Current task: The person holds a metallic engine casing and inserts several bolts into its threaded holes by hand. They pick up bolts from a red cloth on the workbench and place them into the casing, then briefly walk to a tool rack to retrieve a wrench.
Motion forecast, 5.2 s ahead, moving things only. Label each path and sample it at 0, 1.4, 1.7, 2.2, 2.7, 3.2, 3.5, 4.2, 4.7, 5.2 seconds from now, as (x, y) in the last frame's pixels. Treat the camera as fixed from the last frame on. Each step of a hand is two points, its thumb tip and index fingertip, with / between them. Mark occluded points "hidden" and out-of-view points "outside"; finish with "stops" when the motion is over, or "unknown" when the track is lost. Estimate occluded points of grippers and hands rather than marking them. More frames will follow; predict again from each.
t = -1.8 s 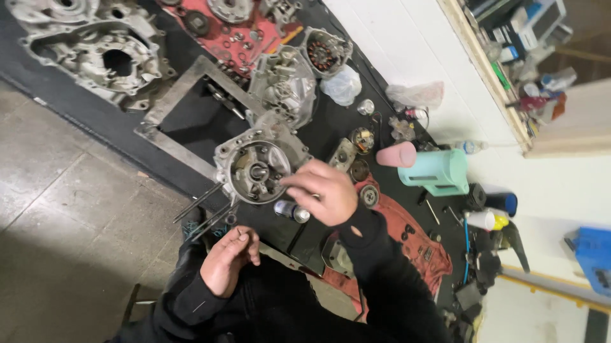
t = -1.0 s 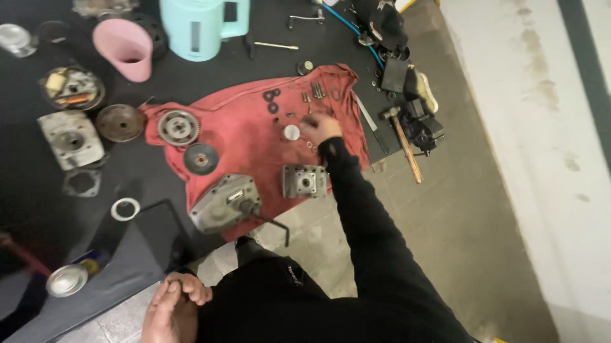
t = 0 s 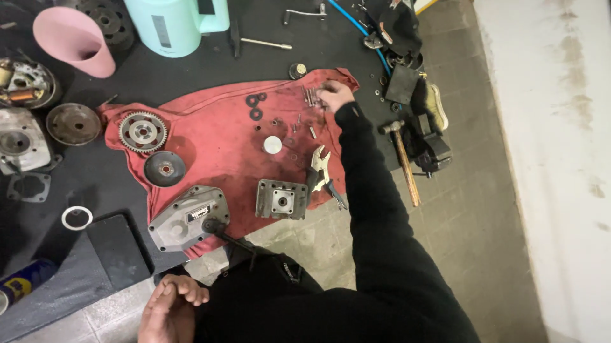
left hand: (170, 288)/(183, 291) outside outside outside outside outside outside outside outside outside
right hand: (318, 91)/(317, 92) outside outside outside outside outside outside outside outside outside

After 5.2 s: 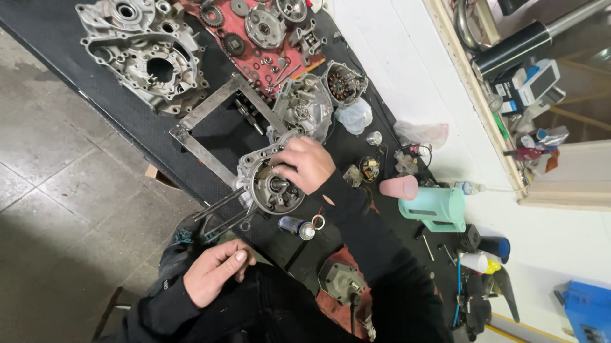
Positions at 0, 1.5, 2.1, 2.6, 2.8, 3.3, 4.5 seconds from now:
left hand: (244, 254)/(251, 266) (236, 231)/(224, 191) (263, 260)/(269, 254) (311, 324)/(312, 317) (326, 342)/(326, 337) outside outside
right hand: (276, 173)/(274, 163) (293, 170)/(275, 164) (321, 255)/(316, 248) (346, 326)/(346, 316) outside/(356, 336) outside (445, 341)/(444, 337)

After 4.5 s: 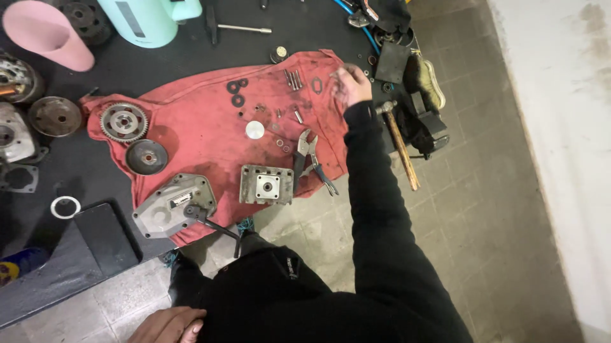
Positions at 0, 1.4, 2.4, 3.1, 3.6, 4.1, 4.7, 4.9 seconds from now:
steel bolt: (335, 76) outside outside outside outside outside outside outside
left hand: (199, 321)/(196, 312) outside outside outside outside outside stops
right hand: (341, 73)/(339, 69) outside outside outside outside outside outside outside

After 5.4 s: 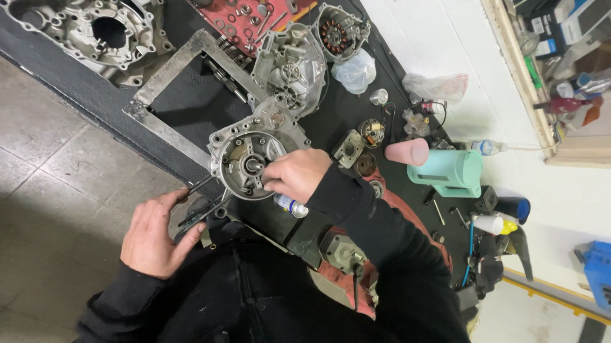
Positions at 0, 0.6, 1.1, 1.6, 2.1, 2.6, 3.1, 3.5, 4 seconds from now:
left hand: (202, 227)/(182, 192) (201, 225)/(182, 189) (199, 228)/(179, 193) (199, 230)/(177, 194) (199, 229)/(178, 194) (201, 228)/(181, 193) (199, 227)/(179, 192) (206, 239)/(172, 187) (183, 232)/(181, 223)
right hand: (271, 187)/(270, 181) (294, 193)/(274, 175) (329, 125)/(320, 99) (304, 115)/(294, 109) (302, 122)/(303, 119) (291, 132)/(297, 120) (293, 119)/(296, 113) (321, 108)/(317, 109) (315, 237)/(310, 234)

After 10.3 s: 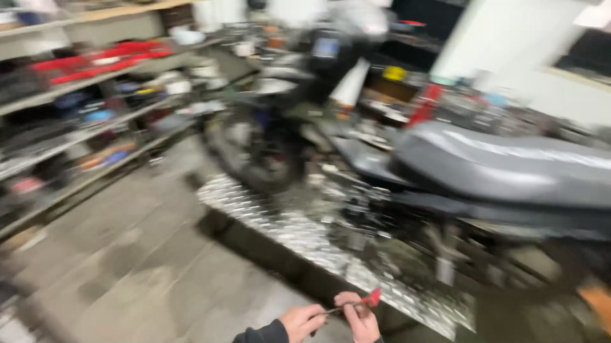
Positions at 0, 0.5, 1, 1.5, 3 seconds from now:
red T-handle wrench: (363, 301) outside outside hidden outside
left hand: (319, 318)/(321, 319) outside outside outside outside
right hand: (341, 309)/(334, 304) outside outside outside outside

